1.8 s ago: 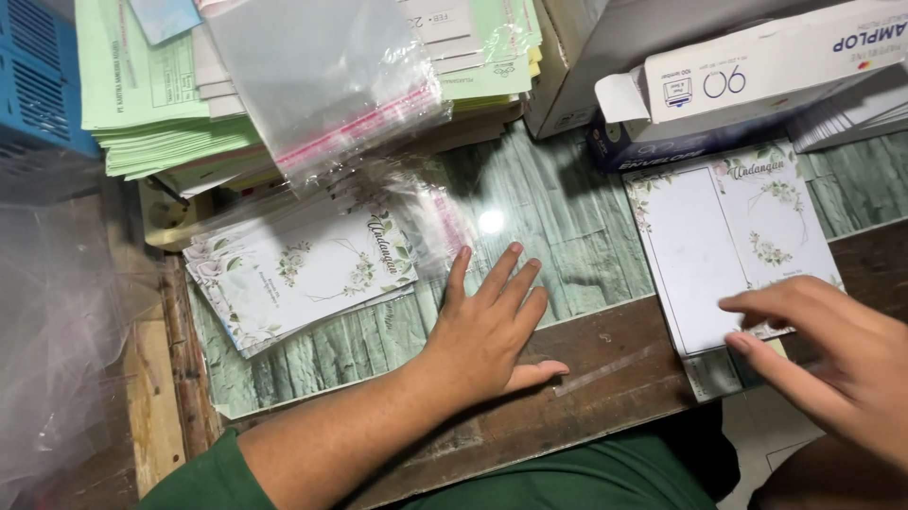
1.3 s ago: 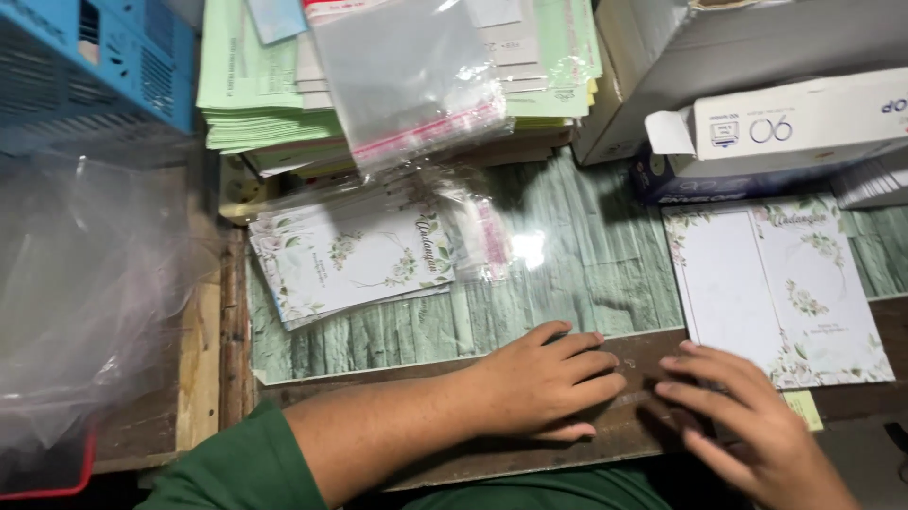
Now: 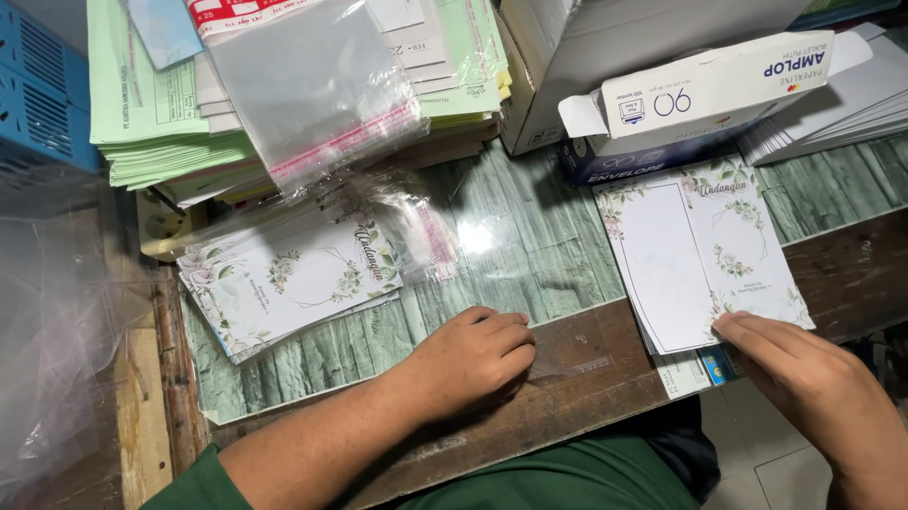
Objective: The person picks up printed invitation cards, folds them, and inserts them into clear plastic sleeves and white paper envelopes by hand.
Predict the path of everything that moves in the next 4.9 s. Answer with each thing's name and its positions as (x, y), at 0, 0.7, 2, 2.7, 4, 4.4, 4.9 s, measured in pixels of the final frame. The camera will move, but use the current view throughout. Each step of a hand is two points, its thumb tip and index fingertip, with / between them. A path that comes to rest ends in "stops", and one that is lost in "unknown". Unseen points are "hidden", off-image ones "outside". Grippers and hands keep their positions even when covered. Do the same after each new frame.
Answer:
floral invitation card: (702, 255) (701, 205) (529, 309) (534, 311) (526, 306) stops
left hand: (534, 361)/(523, 355) (542, 397)/(529, 275) (471, 308)/(484, 245) (530, 360)/(526, 300) stops
right hand: (748, 365)/(723, 327) (718, 314)/(742, 265) (540, 418)/(533, 357) (574, 282)/(550, 249) (563, 304)/(571, 269) (550, 298)/(561, 264) (548, 295)/(559, 263)

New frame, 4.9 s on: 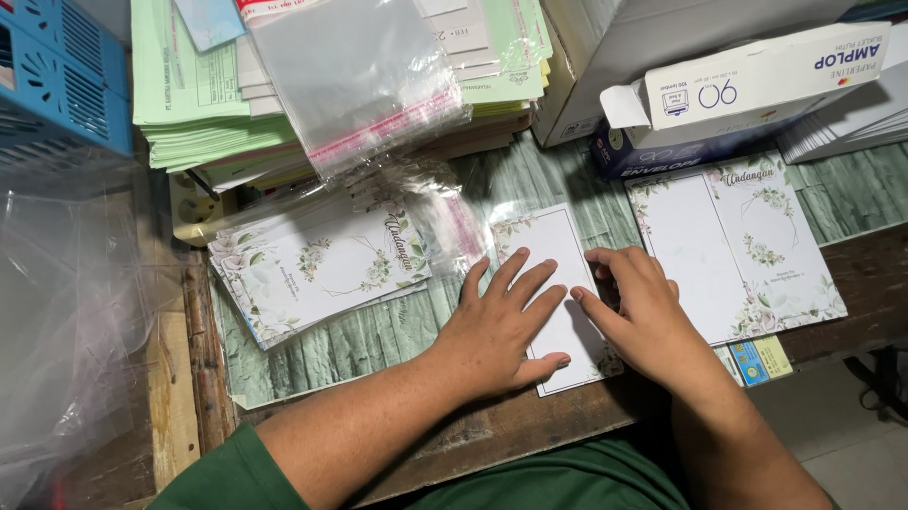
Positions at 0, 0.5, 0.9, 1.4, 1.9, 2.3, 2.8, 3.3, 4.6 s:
floral invitation card: (556, 299) (558, 297) (570, 294) (811, 270) (749, 344) (559, 315) (565, 310) (739, 221) (603, 226)
clear plastic sleeve: hidden hidden hidden (539, 274) (551, 301) (527, 259) (533, 249) (547, 274) (534, 324)
left hand: (565, 358)/(560, 293) (565, 355)/(568, 291) (565, 359)/(583, 294) (550, 420)/(558, 356) (520, 301)/(527, 305) (477, 240)/(489, 236) (475, 244)/(468, 211) (506, 274)/(502, 213) (523, 291)/(515, 235)
right hand: (578, 290)/(589, 258) (576, 288)/(598, 234) (600, 289)/(611, 228) (829, 291)/(844, 247) (755, 333)/(739, 328) (595, 307)/(615, 331) (600, 311)/(588, 312) (764, 202)/(763, 189) (630, 248)/(721, 146)

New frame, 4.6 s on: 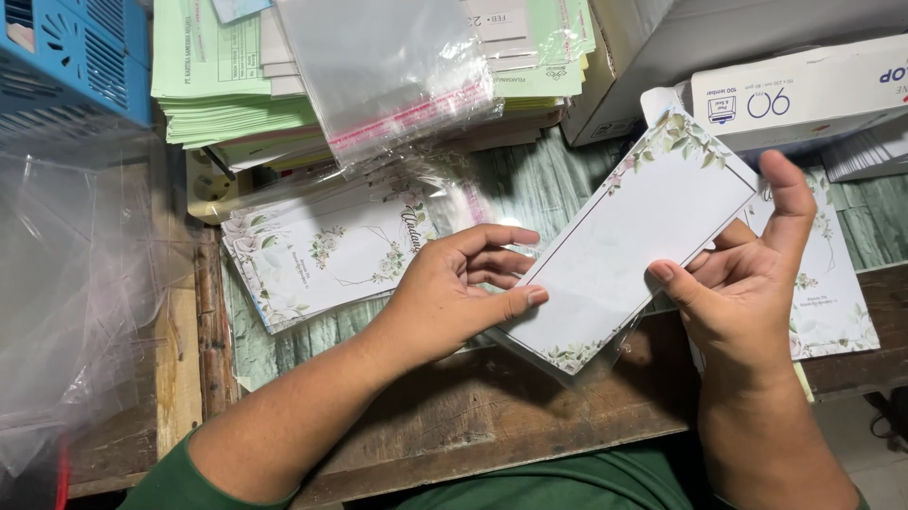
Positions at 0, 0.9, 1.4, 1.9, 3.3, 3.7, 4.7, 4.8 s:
floral invitation card: (631, 241) (517, 344) (540, 347) (563, 354) (541, 266) (546, 332) (358, 225) (356, 220)
clear plastic sleeve: (546, 333) (527, 340) (555, 340) (572, 342) (584, 281) (595, 325) (381, 221) (379, 216)
left hand: (541, 303)/(536, 242) (549, 316)/(543, 297) (564, 332)/(582, 290) (571, 344)/(582, 298) (500, 268)/(521, 312) (552, 331)/(534, 358) (398, 311)/(400, 249) (388, 292)/(389, 233)
right hand: (657, 265)/(768, 165) (639, 312)/(616, 291) (643, 352)/(619, 335) (619, 383)/(613, 334) (867, 313)/(697, 227) (750, 272)/(705, 231) (646, 292)/(631, 273) (635, 297)/(619, 278)

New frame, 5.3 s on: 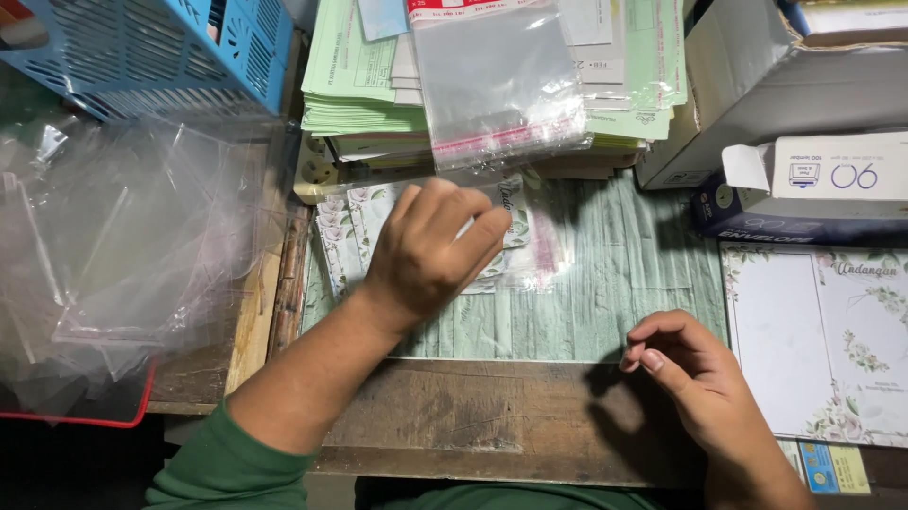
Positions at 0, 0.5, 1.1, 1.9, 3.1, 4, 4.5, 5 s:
floral invitation card: (830, 343) (830, 343) (830, 343) (830, 343) (830, 343) (839, 344) (828, 345) (741, 359)
clear plastic sleeve: (499, 82) (499, 82) (495, 80) (494, 93) (654, 270) (578, 258) stops
left hand: (500, 215)/(498, 212) (485, 145)/(495, 146) (496, 144)/(498, 146) (514, 154)/(510, 182) (557, 337)/(576, 255) (519, 283)/(510, 257) (547, 307)/(534, 307) (564, 317)/(557, 324)
right hand: (645, 352)/(632, 340) (636, 362)/(627, 350) (621, 367)/(610, 357) (613, 372)/(603, 361) (745, 321)/(751, 289) (856, 464)/(843, 416) (852, 471)/(844, 439) unknown

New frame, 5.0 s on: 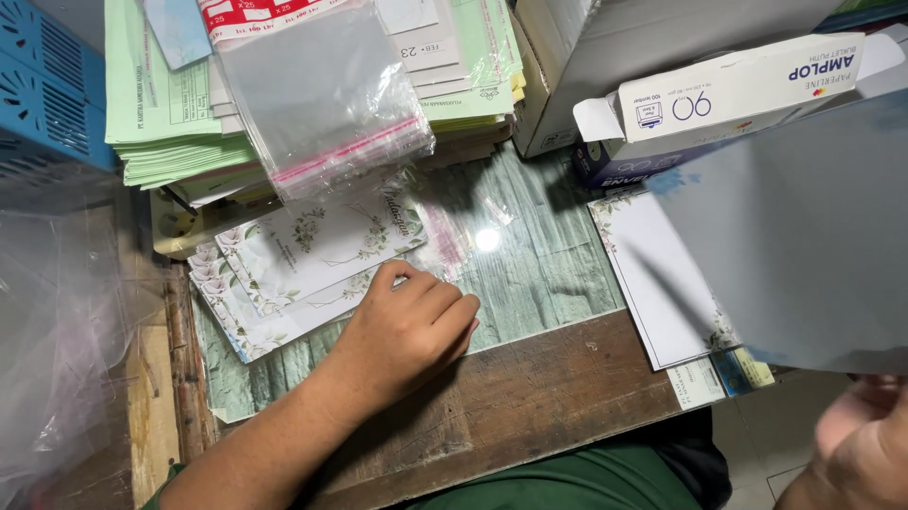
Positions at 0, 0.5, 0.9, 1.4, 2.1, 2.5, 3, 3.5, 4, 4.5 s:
floral invitation card: (646, 296) (578, 330) (549, 335) (534, 351) (533, 354) (532, 354) (636, 353) (668, 315) (742, 272) (735, 244)
clear plastic sleeve: (504, 248) (504, 248) (504, 248) (504, 248) (504, 248) (504, 248) (504, 248) (484, 253) (494, 267) (495, 273)
left hand: (470, 307)/(465, 316) (517, 374)/(516, 318) (482, 326)/(493, 307) (536, 396)/(549, 318) (536, 397)/(545, 312) (538, 395)/(541, 311) (505, 350)/(498, 298) (473, 294)/(454, 240) (489, 289)/(478, 261) (499, 301)/(495, 291)

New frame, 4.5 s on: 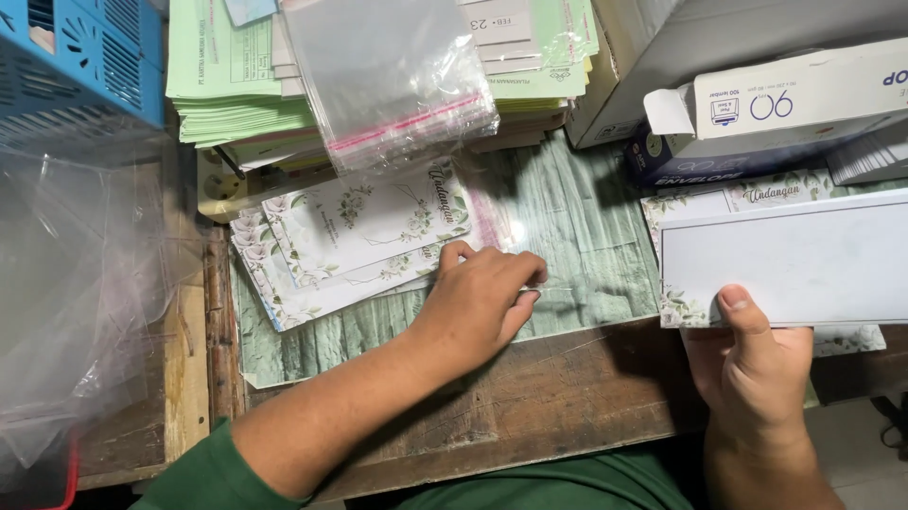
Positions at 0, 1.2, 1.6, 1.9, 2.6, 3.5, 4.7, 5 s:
floral invitation card: (794, 262) (733, 201) (709, 192) (682, 186) (625, 213) (560, 256) (478, 346) (478, 347)
clear plastic sleeve: (539, 269) (522, 277) (521, 284) (512, 285) (494, 311) (495, 319) stops
left hand: (539, 299)/(536, 288) (518, 286)/(524, 270) (521, 284)/(526, 270) (507, 273)/(515, 251) (508, 285)/(508, 254) (503, 300)/(505, 279) (516, 288)/(517, 264) (517, 287)/(516, 265)
right hand: (724, 288)/(734, 303) (638, 243)/(665, 264) (600, 254)/(612, 219) (588, 255)/(590, 215) (664, 219)/(712, 151) (619, 232)/(653, 196) (581, 281)/(575, 231) (582, 279)/(592, 199)

